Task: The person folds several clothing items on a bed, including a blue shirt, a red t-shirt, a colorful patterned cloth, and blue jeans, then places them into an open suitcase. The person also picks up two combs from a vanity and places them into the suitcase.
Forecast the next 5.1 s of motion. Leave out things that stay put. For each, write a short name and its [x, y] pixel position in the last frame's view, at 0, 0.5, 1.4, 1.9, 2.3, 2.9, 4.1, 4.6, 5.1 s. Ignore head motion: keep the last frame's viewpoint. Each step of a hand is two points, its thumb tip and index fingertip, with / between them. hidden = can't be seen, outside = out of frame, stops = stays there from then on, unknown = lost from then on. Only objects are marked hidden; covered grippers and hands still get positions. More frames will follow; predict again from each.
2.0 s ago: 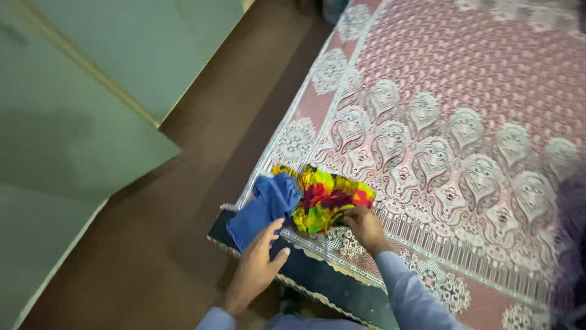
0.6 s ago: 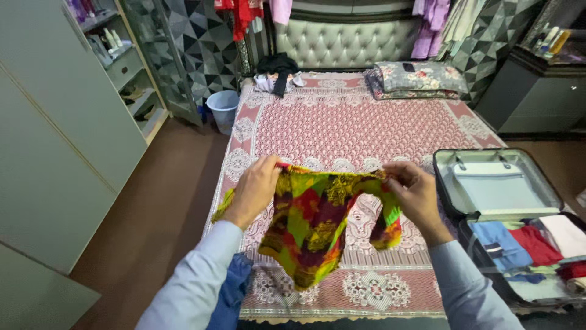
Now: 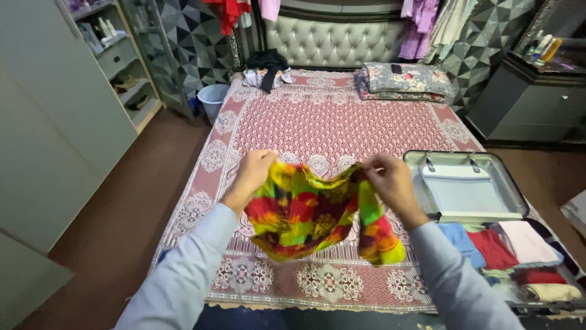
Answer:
colorful patterned shirt: [311, 209] [320, 228] [307, 202] [253, 199] [232, 200] [276, 235] [295, 249] [293, 250] [282, 252]
left hand: [277, 153]/[273, 165] [330, 186]/[326, 163] [263, 147]/[267, 139] [211, 143]/[207, 137] [232, 129]/[231, 120] [342, 235]/[341, 207] [230, 290]/[235, 281] [229, 284]/[229, 282] [268, 254]/[258, 234]
right hand: [369, 170]/[368, 167] [331, 174]/[334, 170] [342, 177]/[346, 178] [277, 202]/[280, 204] [275, 197]/[274, 199] [358, 267]/[356, 266] [380, 282]/[377, 285] [378, 292]/[390, 283] [289, 251]/[293, 230]

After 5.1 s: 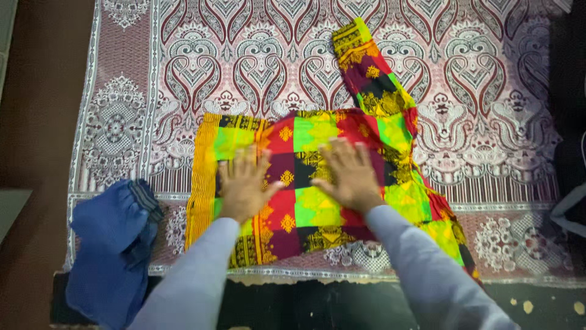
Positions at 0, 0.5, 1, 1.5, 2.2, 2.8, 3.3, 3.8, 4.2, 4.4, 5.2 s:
colorful patterned shirt: [305, 183] [310, 190] [309, 194] [314, 197] [335, 209] [343, 224] [365, 232] [341, 225] [337, 230] [336, 228] [347, 227]
left hand: [282, 185]/[264, 150] [268, 163]/[246, 120] [274, 164]/[248, 119] [258, 142]/[249, 130] [235, 221]/[236, 216] [230, 260]/[234, 251] [337, 257]/[325, 238] [332, 234]/[333, 207] [285, 235]/[279, 205] [296, 247]/[286, 210] [355, 269]/[350, 234]
right hand: [316, 182]/[324, 145] [368, 119]/[374, 115] [355, 81]/[371, 68] [396, 110]/[390, 109] [481, 245]/[478, 233] [512, 306]/[503, 313] [490, 315]/[500, 303] [348, 232]/[356, 203] [397, 219]/[410, 187] [399, 219]/[412, 186] [435, 268]/[450, 236]

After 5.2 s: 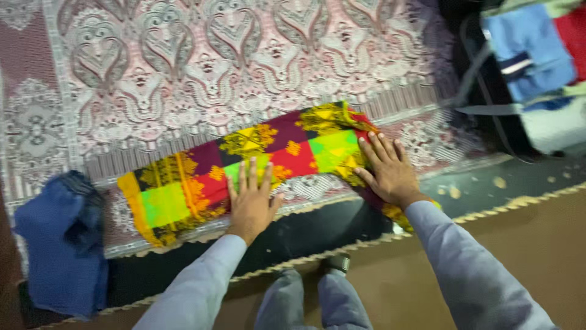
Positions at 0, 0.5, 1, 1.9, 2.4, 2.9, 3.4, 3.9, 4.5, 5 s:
colorful patterned shirt: [266, 158] [264, 156] [270, 169] [255, 165] [253, 161] [229, 167] [246, 169] [296, 156] [270, 162] [267, 162]
left hand: [283, 195]/[270, 163] [396, 233]/[387, 197] [350, 178]/[352, 181] [341, 172]/[335, 161] [254, 156]/[244, 148] [288, 185]/[277, 153] [264, 196]/[239, 161] [298, 182]/[285, 155] [270, 182]/[250, 155] [259, 191]/[240, 164]
right hand: [357, 171]/[363, 138] [395, 196]/[399, 195] [396, 191]/[394, 180] [374, 187]/[372, 159] [334, 128]/[338, 113] [294, 156]/[295, 124] [333, 139]/[347, 129] [394, 125]/[396, 122] [276, 172]/[285, 136] [296, 153]/[302, 127]

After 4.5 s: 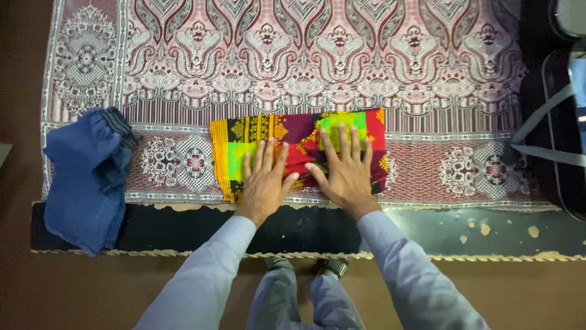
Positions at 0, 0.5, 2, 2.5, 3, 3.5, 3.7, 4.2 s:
colorful patterned shirt: [302, 154] [299, 153] [257, 165] [260, 188] [293, 246] outside outside outside
left hand: [297, 175]/[284, 142] [284, 181]/[272, 149] [255, 173]/[236, 143] [246, 190]/[223, 173] [239, 244]/[246, 215] outside outside outside
right hand: [307, 166]/[324, 131] [330, 151]/[342, 128] [254, 169]/[266, 136] [270, 182]/[281, 169] [339, 278]/[356, 226] outside outside outside

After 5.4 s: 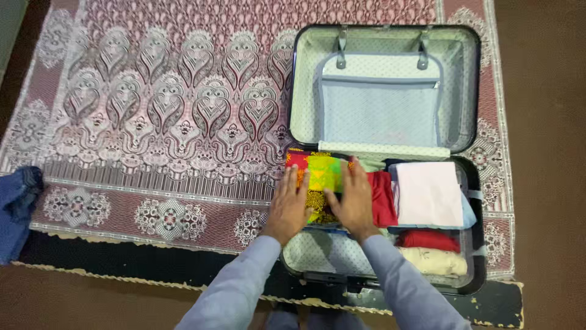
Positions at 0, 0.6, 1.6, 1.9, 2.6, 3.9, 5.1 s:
colorful patterned shirt: [320, 185] [318, 178] [304, 198] stops
small blue jeans: [16, 209] [16, 209] [16, 209] [16, 209] [16, 209] [16, 209] outside
left hand: [310, 209]/[304, 168] [321, 216]/[307, 166] [273, 247]/[260, 199] [181, 280]/[134, 235] outside outside outside
right hand: [327, 191]/[346, 162] [314, 189]/[325, 160] [333, 225]/[332, 188] [320, 248]/[316, 208] [121, 288]/[89, 254] [42, 228]/[37, 212] outside

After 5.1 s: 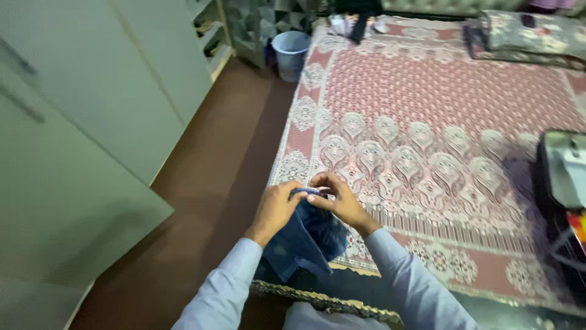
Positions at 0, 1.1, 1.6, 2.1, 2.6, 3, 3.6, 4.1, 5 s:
small blue jeans: [304, 237] [390, 211] [425, 209] [456, 204] [439, 153] [411, 142] [414, 224] [419, 219] [398, 221]
left hand: [308, 194]/[303, 185] [359, 179]/[351, 165] [420, 170]/[417, 154] [481, 184]/[461, 152] [373, 163]/[376, 154] [348, 161]/[353, 153] [374, 249]/[381, 244] [415, 246]/[403, 229] [381, 194]/[390, 176]
right hand: [311, 199]/[313, 183] [438, 180]/[436, 170] [480, 196]/[488, 175] [472, 166]/[465, 151] [479, 112]/[479, 100] [493, 122]/[490, 124] [469, 267]/[475, 266] [426, 248]/[426, 229] [430, 217]/[436, 202]

